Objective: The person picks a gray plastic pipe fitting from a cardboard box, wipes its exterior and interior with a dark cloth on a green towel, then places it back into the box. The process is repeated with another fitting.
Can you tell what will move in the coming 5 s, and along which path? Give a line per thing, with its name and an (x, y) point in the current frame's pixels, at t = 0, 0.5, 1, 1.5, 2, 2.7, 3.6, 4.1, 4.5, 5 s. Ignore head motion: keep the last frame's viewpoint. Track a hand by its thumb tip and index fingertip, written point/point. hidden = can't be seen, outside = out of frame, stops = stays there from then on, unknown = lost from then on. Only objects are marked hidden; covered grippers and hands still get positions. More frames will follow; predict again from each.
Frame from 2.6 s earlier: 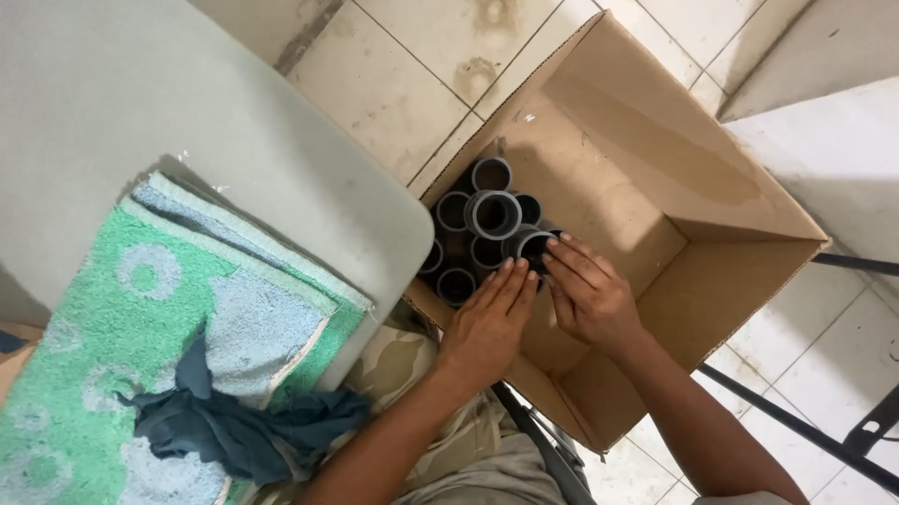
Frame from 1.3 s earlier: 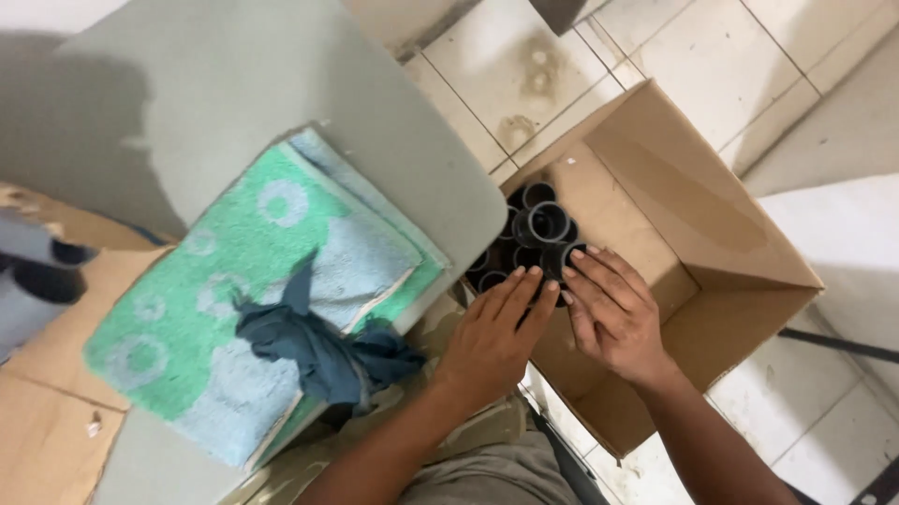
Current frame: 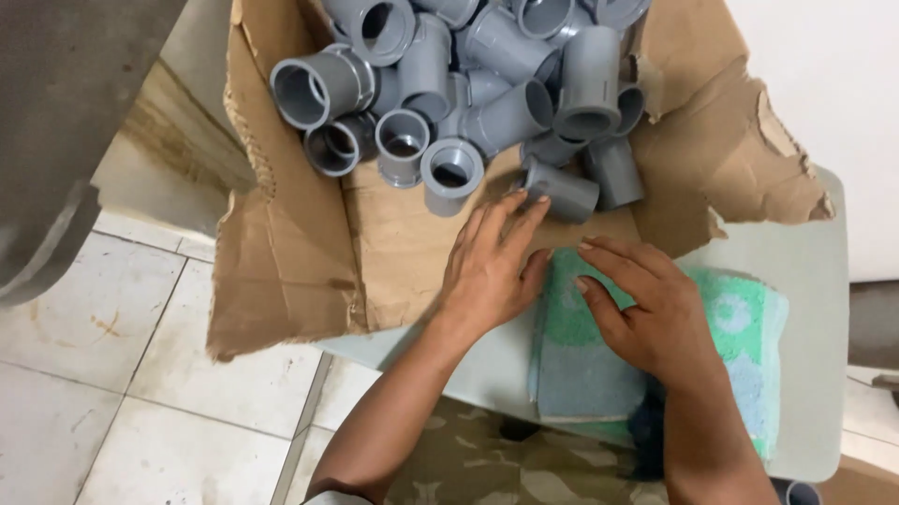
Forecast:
gray plastic pipe fitting: (560, 189) (563, 194) (627, 222) (726, 355) (676, 369) (666, 360) (675, 358) (679, 359) (672, 358) (680, 359)
dark blue cloth: (650, 425) (650, 425) (650, 425) (650, 425) (685, 410) (672, 371) (667, 372) (678, 376) (678, 371) (679, 384)
left hand: (542, 247)/(545, 201) (548, 231)/(535, 165) (609, 260)/(592, 195) (675, 378)/(688, 315) (659, 389)/(667, 329) (659, 388)/(671, 344) (663, 385)/(673, 352) (657, 382)/(673, 346) (649, 378)/(663, 346) (650, 375)/(667, 359)
right hand: (581, 278)/(578, 251) (575, 238)/(595, 197) (606, 267)/(648, 230) (702, 387)/(752, 359) (706, 387)/(718, 370) (695, 399)/(681, 362) (693, 373)/(686, 349) (688, 388)/(688, 360) (701, 370)/(691, 348) (703, 363)/(694, 339)

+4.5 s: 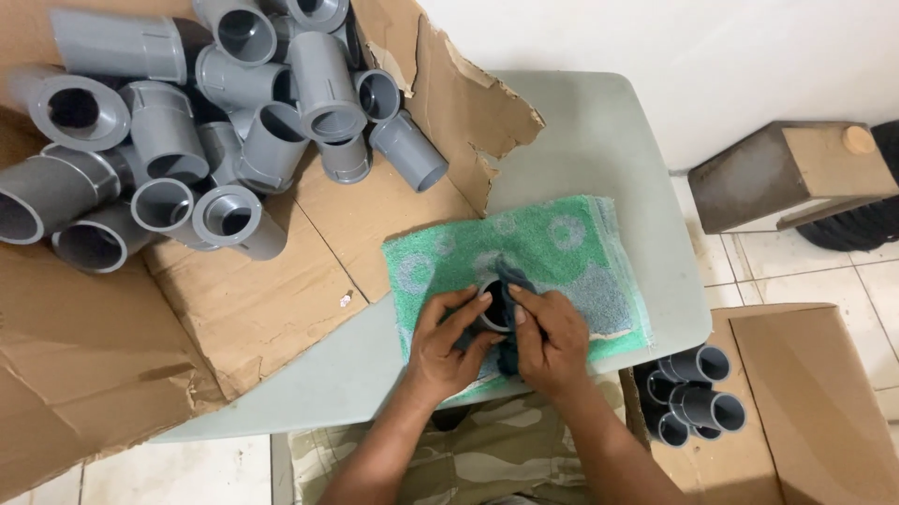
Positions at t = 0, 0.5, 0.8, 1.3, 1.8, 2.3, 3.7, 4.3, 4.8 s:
dark blue cloth: (511, 314) (517, 326) (514, 321) (503, 326) (517, 333) stops
left hand: (497, 331)/(489, 298) (489, 329)/(490, 309) (489, 329)/(494, 309) (485, 331)/(488, 316) (498, 335)/(487, 303) (480, 328)/(495, 308) (495, 333)/(498, 328) (500, 332)/(507, 329) (504, 335)/(500, 316)
right hand: (523, 306)/(508, 290) (524, 298)/(509, 280) (514, 334)/(508, 306) (516, 334)/(512, 305) (528, 309)/(528, 286) (518, 302)/(514, 283) (514, 338)/(513, 306) (514, 332)/(509, 307) (524, 317)/(517, 297)

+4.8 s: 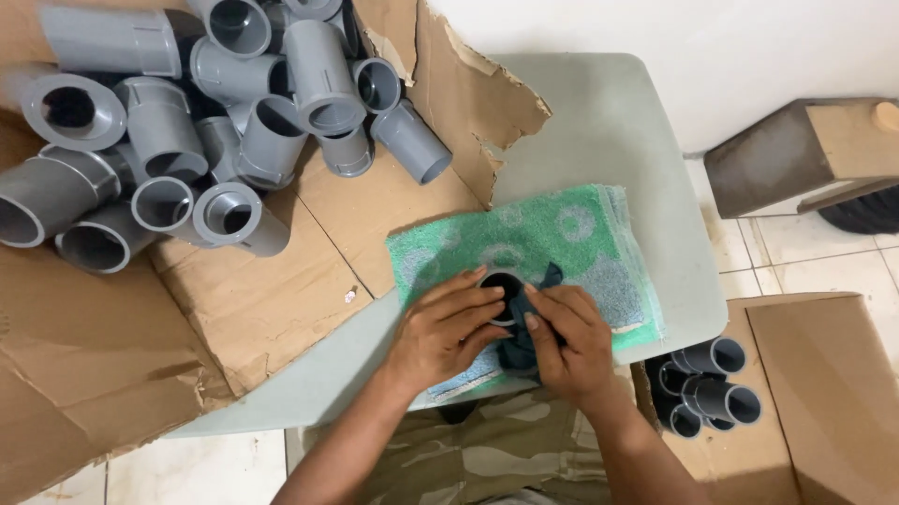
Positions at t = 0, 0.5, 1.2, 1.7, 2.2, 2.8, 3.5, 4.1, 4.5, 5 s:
gray plastic pipe fitting: (500, 299) (505, 294) (503, 303) (492, 303) (493, 300) (491, 301) (496, 301) (489, 300) (490, 293) (480, 296)
dark blue cloth: (525, 325) (532, 332) (530, 342) (520, 334) (517, 323) (515, 311) (521, 315) (511, 308) (516, 302) (512, 324)
left hand: (510, 328)/(506, 309) (511, 319)/(509, 308) (512, 326)/(511, 298) (504, 331)/(495, 317) (504, 334)/(494, 312) (483, 333)/(492, 305) (498, 328)/(496, 319) (489, 327)/(491, 309) (493, 322)/(493, 301) (477, 319)/(480, 294)
right hand: (530, 310)/(523, 289) (527, 282)/(517, 264) (522, 294)/(510, 277) (518, 296)/(505, 273) (529, 320)/(524, 296) (499, 339)/(511, 296) (517, 325)/(511, 299) (518, 316)/(510, 295) (505, 322)/(508, 301) (494, 360)/(500, 318)

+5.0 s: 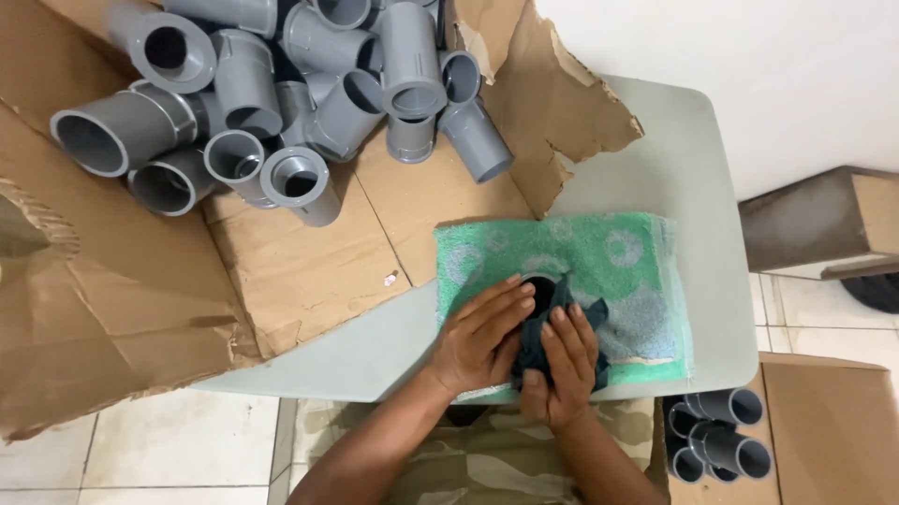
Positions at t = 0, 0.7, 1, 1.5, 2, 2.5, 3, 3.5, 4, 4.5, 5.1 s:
dark blue cloth: (556, 334) (561, 323) (561, 321) (560, 320) (569, 320) stops
left hand: (528, 322)/(537, 298) (514, 325)/(529, 299) (529, 336)/(540, 307) (537, 329)/(541, 320) (533, 321)/(549, 324) (542, 330)/(544, 310) (536, 330)/(542, 328) (528, 319)/(539, 321) (531, 330)/(539, 316) (544, 336)/(546, 329) (532, 322)/(544, 326)
right hand: (532, 367)/(544, 326) (537, 365)/(545, 334) (537, 358)/(560, 303) (537, 360)/(554, 307) (554, 341)/(554, 314) (563, 345)/(560, 315) (559, 351)/(557, 315) (554, 365)/(557, 315) (549, 381)/(551, 324) (549, 374)/(557, 317) (547, 370)/(556, 317)

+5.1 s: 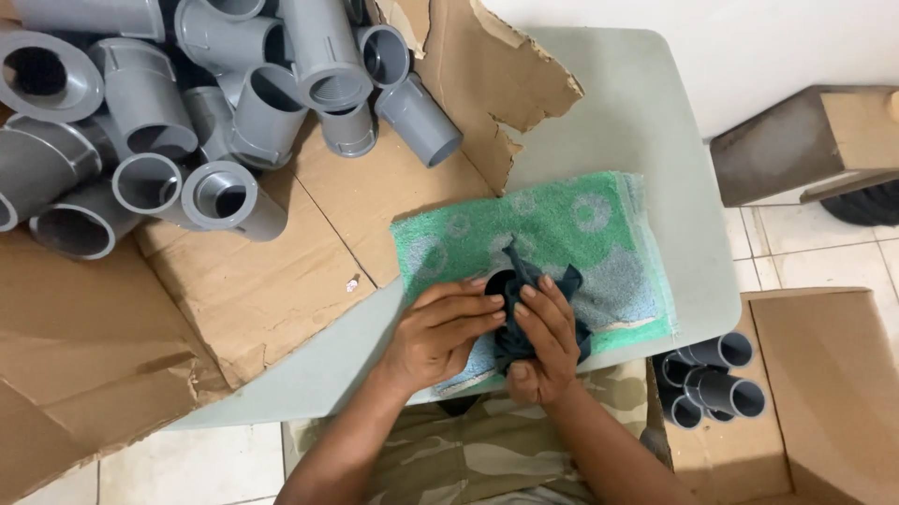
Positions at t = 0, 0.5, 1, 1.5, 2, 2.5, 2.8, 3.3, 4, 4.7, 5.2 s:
gray plastic pipe fitting: (504, 297) (504, 300) (507, 298) (504, 296) (492, 293) (506, 290) (497, 289) (507, 289) (488, 280) (500, 283) (496, 284)
left hand: (493, 316)/(506, 319) (495, 316)/(502, 312) (513, 336)/(510, 324) (510, 334)/(511, 316) (503, 327)/(478, 317) (488, 331)/(477, 297) (492, 329)/(473, 291) (489, 332)/(469, 282) (484, 326)/(466, 277) (475, 333)/(473, 280) (490, 331)/(477, 287)
right hand: (516, 363)/(521, 304) (518, 366)/(518, 307) (517, 366)/(521, 305) (523, 344)/(522, 303) (506, 333)/(501, 310) (483, 360)/(485, 306) (510, 323)/(519, 285) (477, 372)/(483, 308) (501, 312)/(489, 286) (469, 363)/(472, 313) (523, 328)/(505, 305)

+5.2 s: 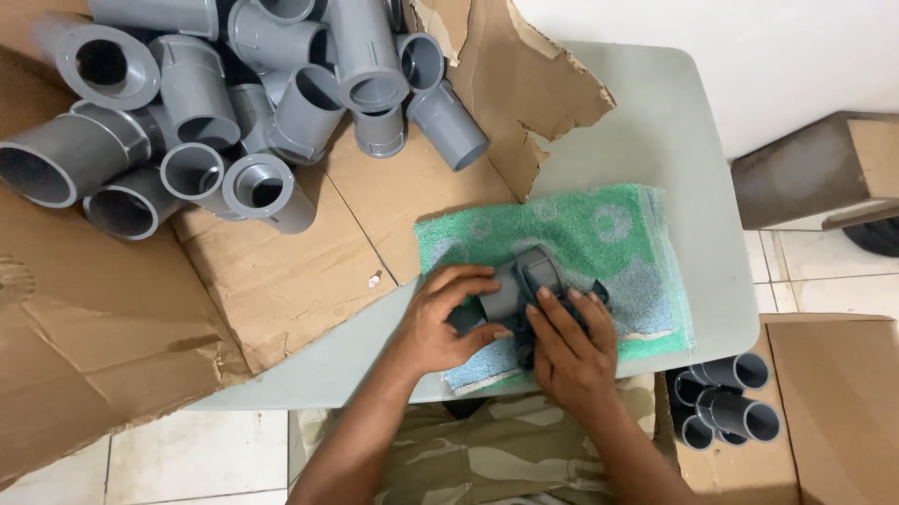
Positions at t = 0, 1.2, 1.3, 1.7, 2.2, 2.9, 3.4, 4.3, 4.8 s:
gray plastic pipe fitting: (517, 285) (520, 288) (516, 291) (519, 291) (523, 293) (520, 304) (528, 292) (529, 299) (522, 297)
left hand: (509, 330)/(498, 287) (492, 324)/(484, 289) (498, 330)/(483, 288) (495, 321)/(485, 286) (489, 327)/(486, 296) (495, 329)/(493, 290) (488, 329)/(483, 277) (508, 330)/(500, 285) (502, 328)/(504, 304)
right hand: (540, 330)/(524, 307) (481, 376)/(492, 312) (507, 353)/(525, 294) (495, 381)/(531, 320) (457, 366)/(492, 288) (530, 339)/(534, 305) (498, 339)/(479, 303) (543, 356)/(544, 337) (541, 309)/(534, 286)

